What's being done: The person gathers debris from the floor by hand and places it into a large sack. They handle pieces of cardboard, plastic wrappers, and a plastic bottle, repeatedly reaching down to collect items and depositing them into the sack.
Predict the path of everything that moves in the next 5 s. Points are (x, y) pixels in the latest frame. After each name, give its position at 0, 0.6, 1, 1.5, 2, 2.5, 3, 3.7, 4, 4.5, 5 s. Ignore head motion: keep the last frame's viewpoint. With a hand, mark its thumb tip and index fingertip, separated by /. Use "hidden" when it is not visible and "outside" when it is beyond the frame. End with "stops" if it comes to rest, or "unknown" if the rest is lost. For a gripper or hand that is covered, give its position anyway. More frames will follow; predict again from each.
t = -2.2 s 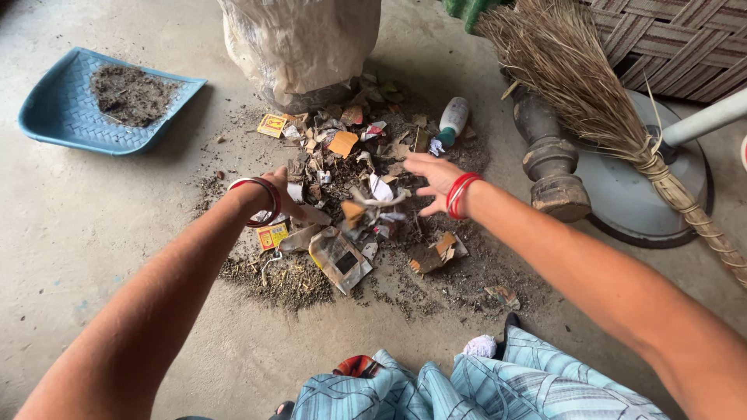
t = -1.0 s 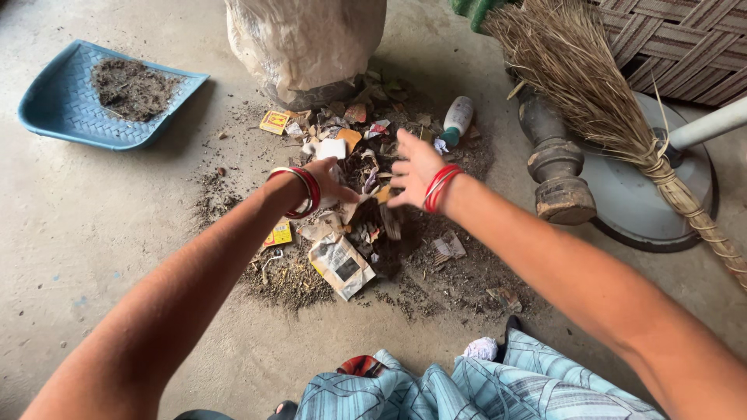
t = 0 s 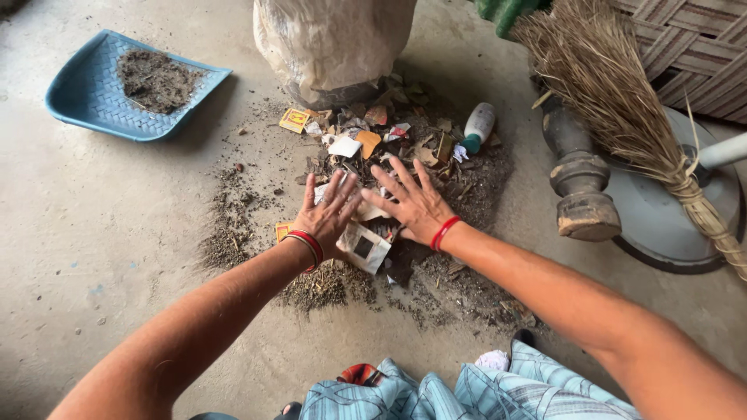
bunch of crumpled paper and cardboard scraps: (364, 231) (357, 196) (358, 192) (351, 198) (349, 198) (344, 198) (342, 196) (345, 171) (359, 147) (384, 72) outside
left hand: (351, 268)/(359, 188) (345, 223)/(334, 145) (346, 221)/(336, 150) (340, 206)/(341, 175) (342, 202)/(343, 173) (332, 211)/(333, 187) (332, 209)/(333, 186) (335, 194)/(333, 154) (332, 170)/(324, 95) (337, 67)/outside outside
right hand: (401, 238)/(364, 192) (400, 216)/(379, 149) (368, 233)/(368, 157) (358, 222)/(354, 161) (361, 222)/(365, 186) (346, 227)/(354, 180) (359, 211)/(355, 188) (367, 187)/(358, 164) (375, 165)/(379, 136) (387, 93)/(421, 75) outside

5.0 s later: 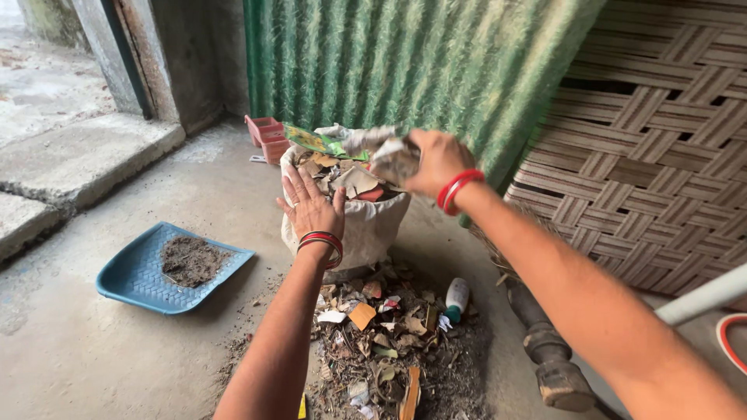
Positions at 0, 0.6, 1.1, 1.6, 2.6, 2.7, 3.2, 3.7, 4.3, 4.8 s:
bunch of crumpled paper and cardboard scraps: (390, 156) (362, 133) (345, 151) (335, 151) (359, 155) stops
left hand: (342, 189)/(297, 168) (341, 195)/(299, 172) (340, 197)/(297, 173) (342, 197)/(298, 173) (352, 244)/(320, 217) (347, 244)/(329, 218) (397, 264)/(401, 259) (375, 275)/(379, 249) (321, 332)/(326, 281) (316, 335)/(319, 302)
right hand: (401, 183)/(414, 153) (382, 147)/(383, 122) (350, 168)/(351, 134) (367, 168)/(343, 138) (396, 201)/(389, 187) (406, 213)/(399, 199) (421, 302)/(396, 253) (432, 289)/(434, 288) (398, 313)/(404, 298) (360, 316)/(349, 278)

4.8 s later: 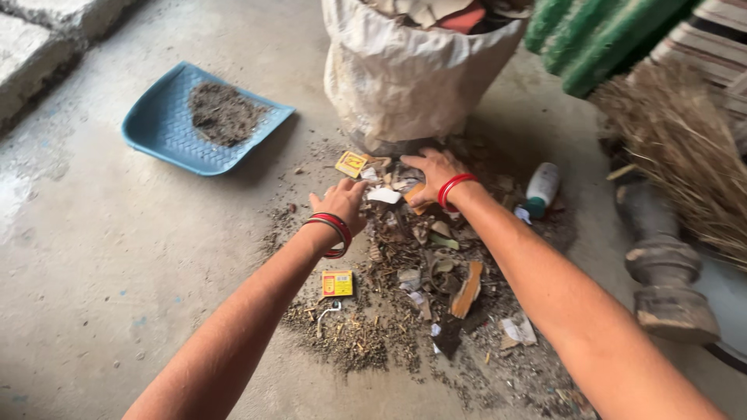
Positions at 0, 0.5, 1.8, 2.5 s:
handful of scraps with orange cardboard piece: (411, 194) (404, 194) (482, 168) outside
left hand: (360, 221)/(365, 183) (355, 219)/(359, 186) (387, 189)/(386, 144) (395, 153)/(398, 89)
right hand: (413, 205)/(404, 157) (420, 213)/(404, 171) (491, 177)/(496, 162) outside

